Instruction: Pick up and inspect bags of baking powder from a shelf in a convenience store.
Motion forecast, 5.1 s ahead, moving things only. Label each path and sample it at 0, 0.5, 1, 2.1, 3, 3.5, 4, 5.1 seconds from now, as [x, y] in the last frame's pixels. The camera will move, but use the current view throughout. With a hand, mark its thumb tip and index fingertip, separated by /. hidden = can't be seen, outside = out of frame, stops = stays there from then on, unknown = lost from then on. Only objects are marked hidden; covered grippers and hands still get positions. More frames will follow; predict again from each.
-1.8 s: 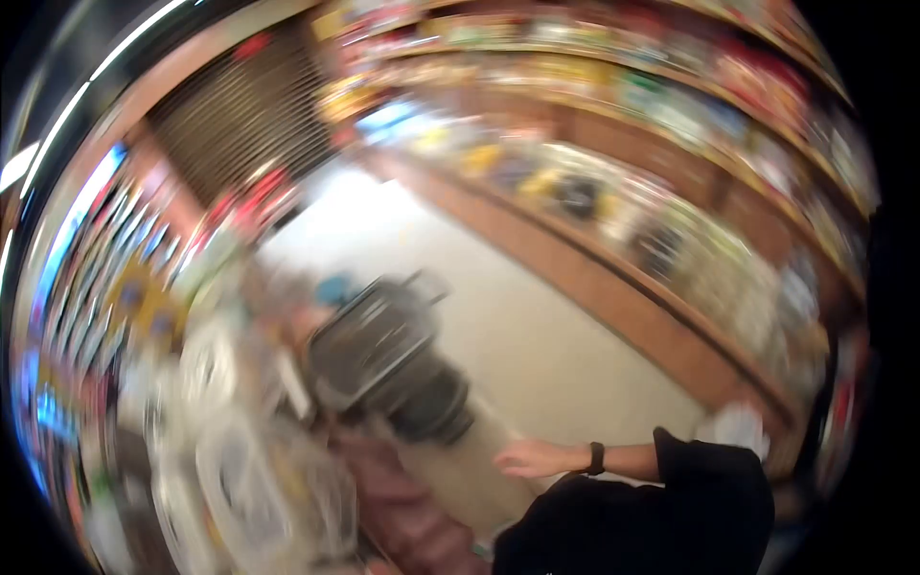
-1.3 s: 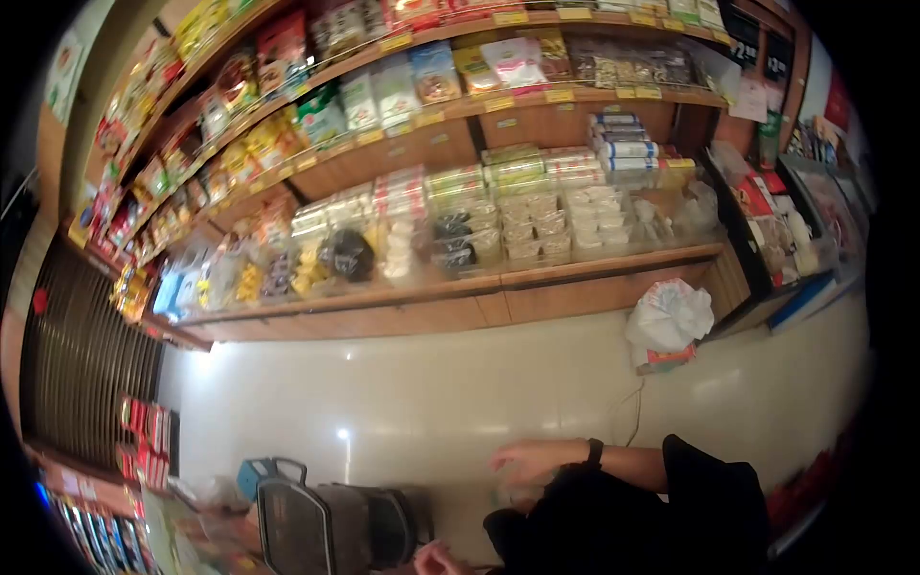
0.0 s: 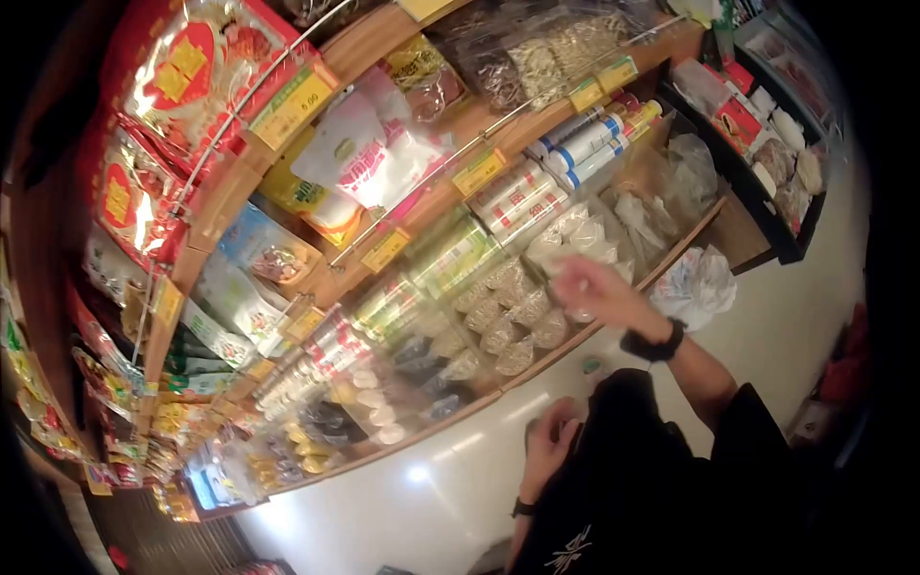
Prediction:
yellow baking powder bag: [427, 81] [427, 81] [432, 76] [573, 224] [579, 218] [605, 210] [615, 212] [603, 225]
left hand: [570, 421]/[565, 403] [467, 119]/[450, 106] [433, 89]/[419, 95] [563, 222]/[562, 216] [559, 211]/[555, 211] [586, 217]/[576, 211] [599, 231]/[582, 216] [587, 222]/[585, 223]
right hand: [562, 300]/[551, 274] [421, 89]/[420, 81] [435, 85]/[440, 81] [575, 235]/[571, 208] [615, 200]/[593, 202] [631, 189]/[614, 188] [612, 222]/[607, 200] [611, 229]/[602, 215]

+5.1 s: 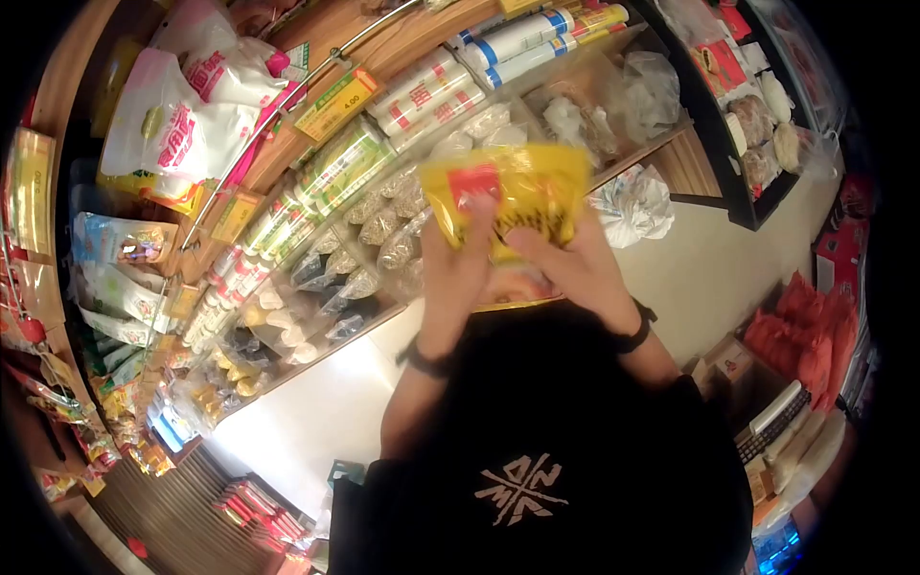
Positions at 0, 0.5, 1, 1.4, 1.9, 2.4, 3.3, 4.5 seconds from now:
yellow baking powder bag: [509, 223] [504, 232] [462, 238] [478, 312] [474, 476] [468, 528] [483, 533] [496, 536]
left hand: [487, 206]/[485, 198] [495, 239]/[494, 230] [477, 282]/[461, 264] [493, 378]/[472, 362] [491, 495]/[479, 496] [502, 553]/[478, 538] [512, 543]/[498, 536] [530, 545]/[510, 541]
right hand: [518, 237]/[510, 203] [521, 252]/[512, 215] [499, 281]/[482, 260] [513, 362]/[487, 345] [494, 490]/[475, 449] [491, 536]/[467, 522] [496, 538]/[477, 522] [523, 536]/[500, 523]

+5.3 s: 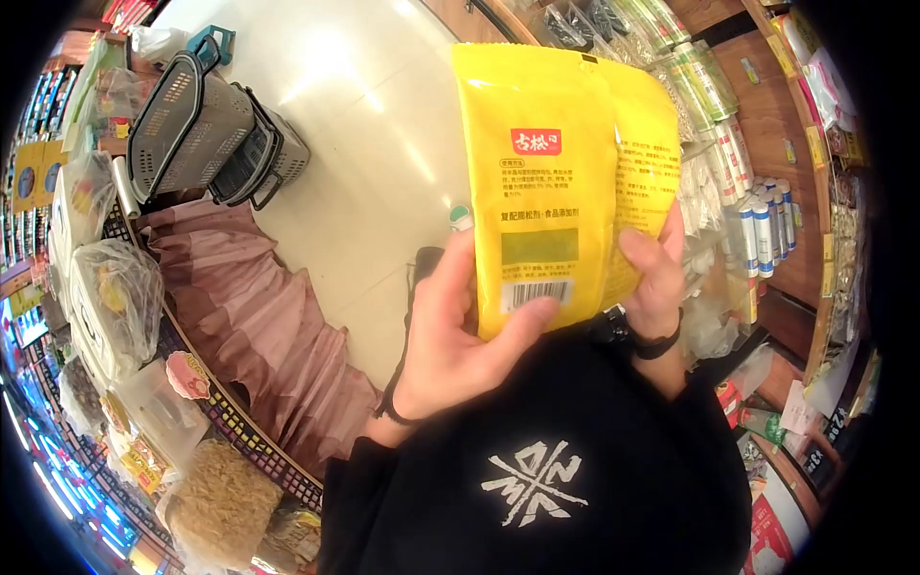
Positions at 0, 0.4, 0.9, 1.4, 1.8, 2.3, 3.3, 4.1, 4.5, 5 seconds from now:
yellow baking powder bag: [563, 184] [549, 178] [549, 146] [530, 49] outside outside [141, 304] [91, 302] [84, 318] [107, 365]
left hand: [547, 307]/[516, 221] [538, 285]/[508, 223] [543, 261]/[520, 219] [518, 120]/[499, 92] outside outside [136, 318]/[138, 312] [92, 316]/[91, 312] [86, 325]/[86, 323] [105, 382]/[108, 381]
right hand: [631, 229]/[619, 150] [605, 262]/[600, 171] [602, 224]/[603, 153] [581, 114]/[574, 72] outside outside [145, 294]/[144, 292] [91, 296]/[95, 298] [84, 311]/[83, 317] [109, 350]/[111, 352]

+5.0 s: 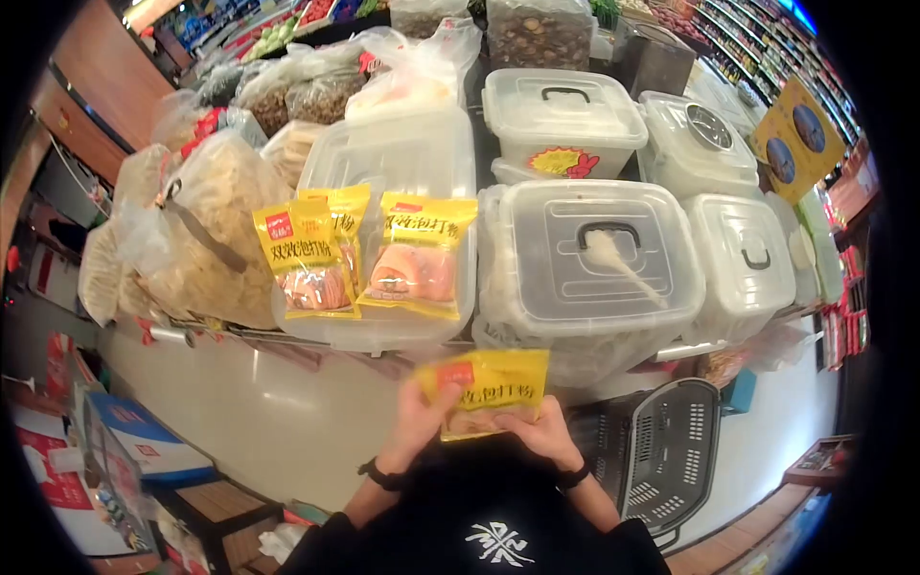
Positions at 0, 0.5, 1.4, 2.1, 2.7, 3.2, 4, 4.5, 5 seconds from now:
yellow baking powder bag: [486, 394] [447, 389] [417, 340] [397, 272] [388, 260] [391, 265] [394, 265] [402, 287] hidden
yellow baking powder bag: [418, 254] [418, 254] [418, 254] [405, 200] [391, 187] [401, 204] [405, 211] [417, 242] [419, 249]
left hand: [459, 387]/[462, 374] [418, 426]/[434, 407] [387, 383]/[408, 334] [372, 356]/[369, 287] [384, 361]/[389, 315] [379, 367]/[388, 320] [373, 358]/[392, 315] stops
right hand: [500, 419]/[496, 410] [468, 414]/[476, 378] [449, 341]/[486, 301] [432, 276]/[447, 228] [413, 250]/[406, 225] [427, 246]/[420, 237] [423, 260]/[427, 251] [449, 285]/[446, 288] [451, 318]/[458, 299]

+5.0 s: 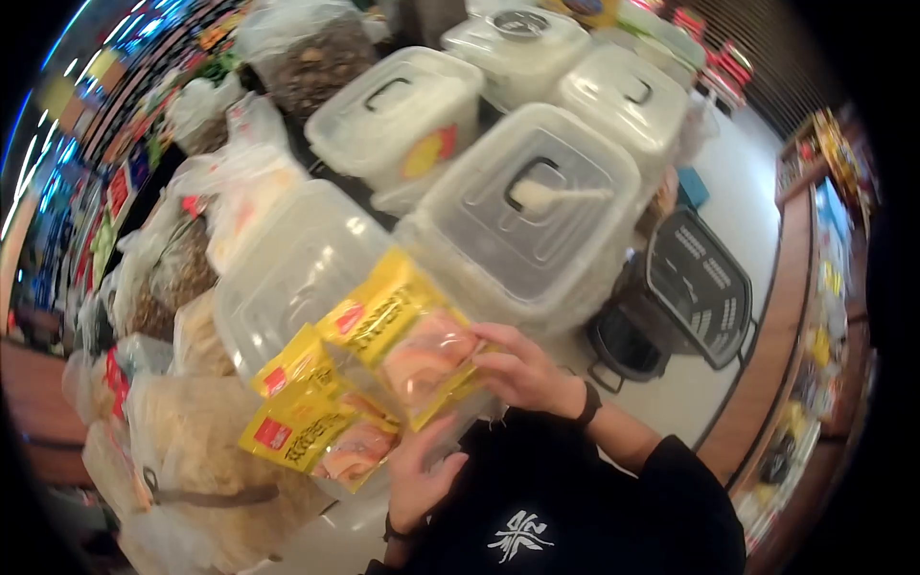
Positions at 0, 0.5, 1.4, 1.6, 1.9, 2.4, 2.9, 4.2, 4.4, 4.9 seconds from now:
left hand: [465, 454]/[450, 417] [458, 450]/[433, 428] [459, 445]/[436, 430] [489, 429]/[464, 414] [501, 484]/[475, 457] outside outside outside outside outside
right hand: [490, 369]/[486, 352] [660, 331]/[674, 303] [677, 309]/[680, 300] [679, 308]/[681, 295] [682, 315]/[689, 294] [634, 368]/[639, 346] [489, 474]/[479, 465] outside outside outside

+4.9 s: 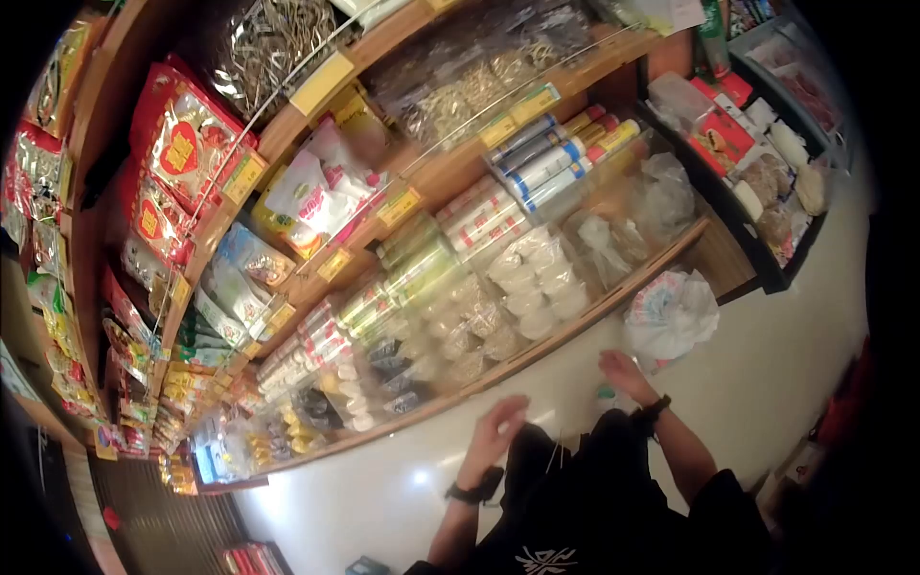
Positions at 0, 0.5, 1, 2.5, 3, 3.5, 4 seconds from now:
yellow baking powder bag: [359, 122] [359, 122] [354, 128] [375, 126] [375, 127] [391, 137] [391, 145]
left hand: [521, 415]/[521, 400] [379, 186]/[376, 174] [398, 155]/[387, 143] [393, 158]/[388, 164] [395, 156]/[397, 166] [398, 157]/[397, 163] [388, 162]/[386, 157]
right hand: [600, 367]/[600, 357] [380, 165]/[377, 157] [350, 143]/[349, 136] [390, 140]/[385, 132] stops

